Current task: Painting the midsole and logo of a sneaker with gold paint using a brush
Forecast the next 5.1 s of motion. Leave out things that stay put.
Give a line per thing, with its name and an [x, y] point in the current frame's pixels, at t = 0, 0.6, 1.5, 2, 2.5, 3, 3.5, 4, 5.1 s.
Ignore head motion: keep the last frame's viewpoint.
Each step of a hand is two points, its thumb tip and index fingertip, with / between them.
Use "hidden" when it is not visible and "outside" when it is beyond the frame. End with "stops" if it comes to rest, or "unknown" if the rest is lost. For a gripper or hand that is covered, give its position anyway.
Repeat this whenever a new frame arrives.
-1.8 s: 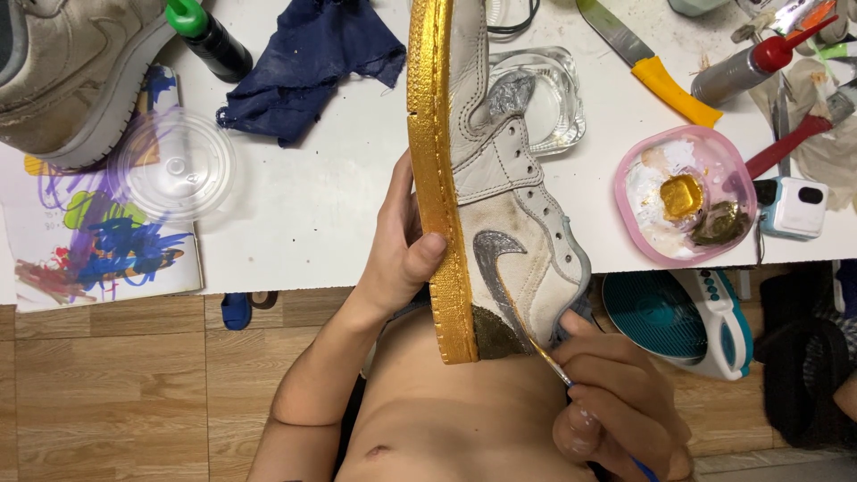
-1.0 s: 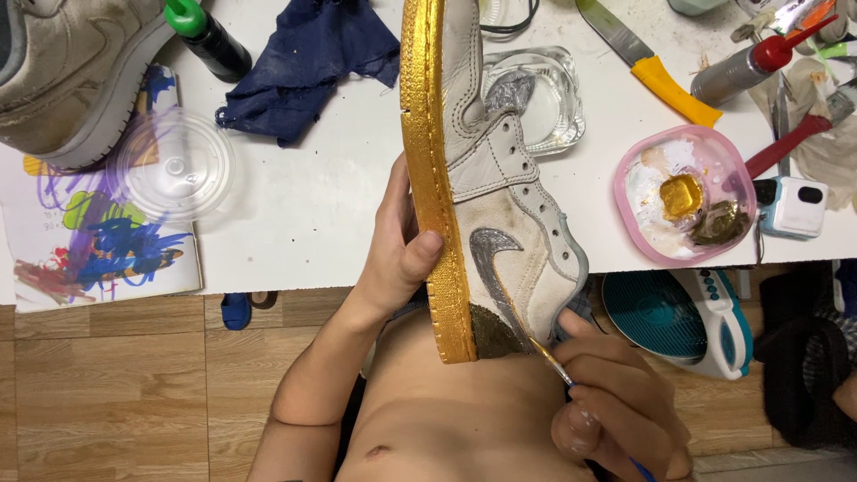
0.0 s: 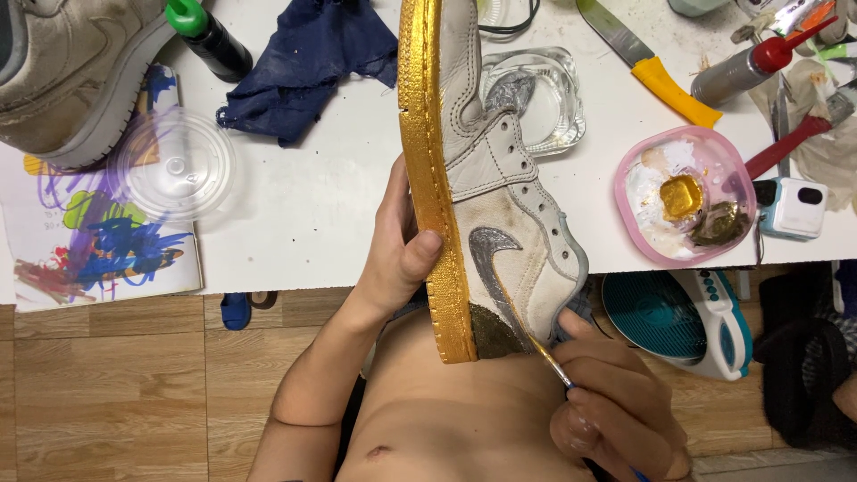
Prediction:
white sneaker with gold sole: [479, 178] [479, 176] [478, 176] [479, 176] [481, 176] [446, 163] [402, 171] [352, 174] [336, 202]
thin blue paintbrush: [592, 415] [586, 412] [589, 413] [594, 417] [603, 421] [728, 418] [744, 405] [742, 399] [728, 388]
left hand: [434, 236]/[440, 139] [434, 236]/[437, 138] [434, 234]/[439, 137] [434, 236]/[439, 139] [434, 236]/[441, 138] [429, 233]/[415, 151] [439, 238]/[426, 181] [412, 217]/[380, 171] [422, 210]/[399, 182]
right hand: [566, 413]/[579, 400] [569, 408]/[578, 392] [573, 409]/[582, 394] [583, 417]/[584, 397] [584, 408]/[587, 398] [696, 399]/[667, 386] [716, 377]/[695, 359] [721, 385]/[719, 366] [719, 371]/[723, 351]

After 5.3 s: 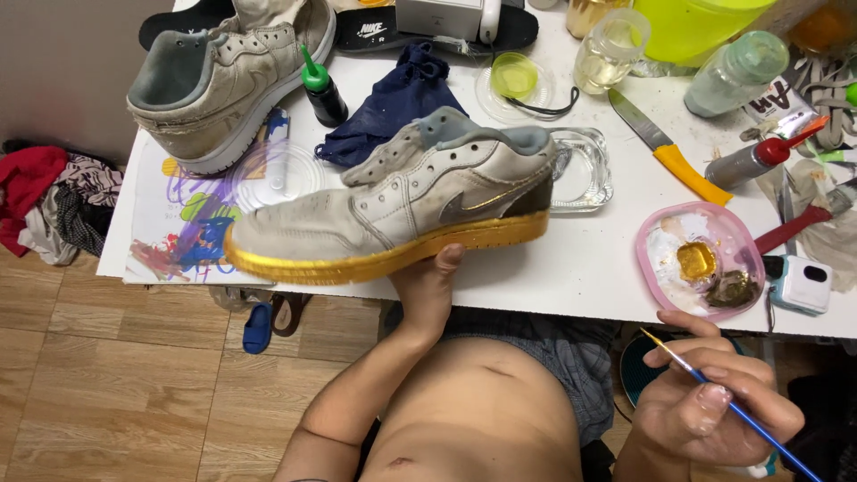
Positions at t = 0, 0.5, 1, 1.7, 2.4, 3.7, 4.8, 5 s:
white sneaker with gold sole: [399, 209] [429, 198] [431, 195] [427, 197] [438, 191] [489, 195] stops
thin blue paintbrush: [734, 407] [744, 408] [752, 407] [811, 381] outside [757, 406] [643, 414] [641, 412]
left hand: [459, 240]/[422, 210] [431, 249]/[403, 195] [436, 244]/[406, 194] [412, 244]/[417, 196] [422, 232]/[452, 193] [456, 230]/[476, 201] [458, 230]/[477, 193] [460, 229]/[475, 193]
right hand: [721, 386]/[730, 376] [733, 385]/[755, 378] [745, 380]/[769, 380] [795, 359]/[825, 352] [771, 262]/[766, 268] [725, 394]/[676, 394] [601, 390]/[602, 370] [602, 384]/[603, 368]

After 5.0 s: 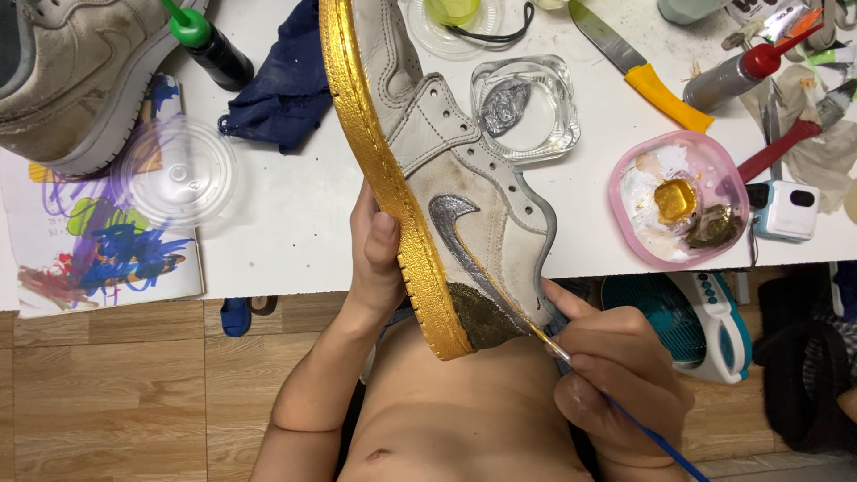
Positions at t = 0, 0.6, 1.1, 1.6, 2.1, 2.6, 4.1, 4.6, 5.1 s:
thin blue paintbrush: [619, 407] [617, 411] [611, 412] [611, 414] [612, 419] [611, 419] [610, 423] [611, 423] [624, 418]
left hand: [390, 216]/[414, 157] [386, 216]/[413, 154] [386, 212]/[416, 158] [389, 212]/[416, 153] [388, 210]/[418, 155] [386, 210]/[419, 158] [381, 200]/[422, 175] stops
right hand: [573, 377]/[574, 358] [578, 386]/[575, 369] [573, 384]/[575, 366] [573, 386]/[574, 374] [574, 392]/[573, 374] [577, 387]/[579, 373] [567, 383]/[579, 379] [574, 389]/[578, 378] [591, 396]/[595, 379]

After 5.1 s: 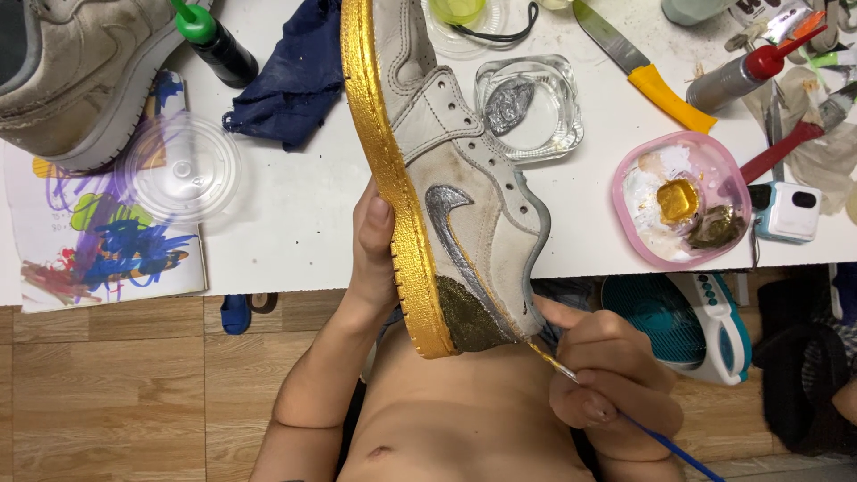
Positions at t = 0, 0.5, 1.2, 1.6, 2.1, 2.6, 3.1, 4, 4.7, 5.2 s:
white sneaker with gold sole: [437, 158] [442, 159] [445, 161] [447, 163] [450, 163] [451, 165] [456, 168] [464, 172] [476, 179] [481, 184]
thin blue paintbrush: [625, 416] [604, 420] [605, 418] [628, 419] [613, 417] [611, 415] [623, 415] [610, 410] [613, 403] [616, 402]
left hand: [386, 199]/[424, 177] [388, 201]/[423, 155] [390, 204]/[424, 150] [393, 202]/[424, 149] [397, 203]/[423, 146] [397, 206]/[419, 139] [404, 212]/[420, 141] [412, 217]/[414, 134] [422, 219]/[406, 139] [424, 225]/[409, 138]
right hand: [593, 395]/[597, 378] [559, 391]/[574, 380] [562, 363]/[572, 377] [578, 389]/[583, 385] [576, 386]/[574, 373] [553, 368]/[566, 368] [572, 371]/[580, 386] [563, 385]/[562, 359] [559, 376]/[563, 353] [560, 365]/[564, 350]

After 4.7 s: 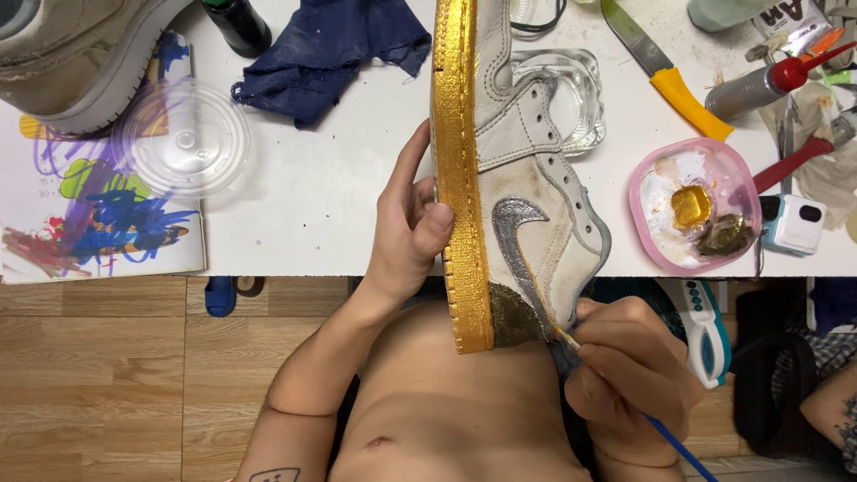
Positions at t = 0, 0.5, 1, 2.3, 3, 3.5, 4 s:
white sneaker with gold sole: [503, 170] [509, 176] [510, 181] [449, 164] [388, 178] [387, 178] [398, 172]
thin blue paintbrush: [637, 406] [640, 404] [640, 402] [736, 418] [768, 396] [769, 396] [808, 383]
left hand: [450, 208]/[429, 125] [453, 214]/[432, 123] [455, 219]/[433, 126] [421, 224]/[440, 159] [400, 254]/[422, 196] [399, 255]/[419, 193] [403, 235]/[409, 166]
right hand: [584, 376]/[584, 353] [583, 365]/[586, 350] [578, 364]/[583, 344] [703, 398]/[675, 378] [786, 396]/[718, 379] [760, 399]/[715, 376] [791, 383]/[771, 357]

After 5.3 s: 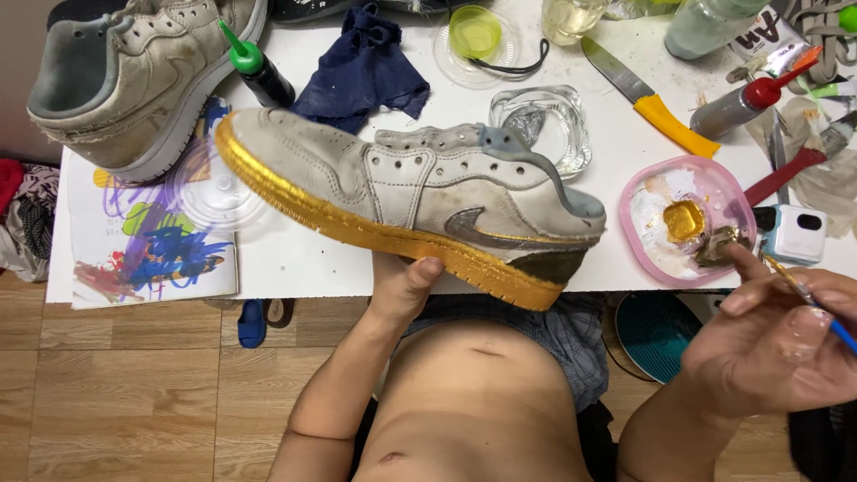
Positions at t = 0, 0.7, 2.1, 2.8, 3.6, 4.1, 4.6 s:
white sneaker with gold sole: [412, 198] [413, 188] [430, 187] [429, 186] [445, 192] [485, 208] [493, 205]
thin blue paintbrush: [823, 316] [847, 224] [801, 229] [810, 227] [826, 243] [679, 301] [657, 310]
left hand: [435, 259]/[406, 196] [434, 252]/[441, 178] [441, 251]/[442, 176] [440, 252]/[440, 180] [450, 252]/[457, 187] [458, 262]/[452, 174] [464, 265]/[454, 182]
right hand: [813, 314]/[815, 291] [740, 196]/[745, 205] [714, 214]/[717, 220] [719, 206]/[720, 214] [771, 227]/[787, 233] [603, 271]/[609, 290] [582, 266]/[583, 306]

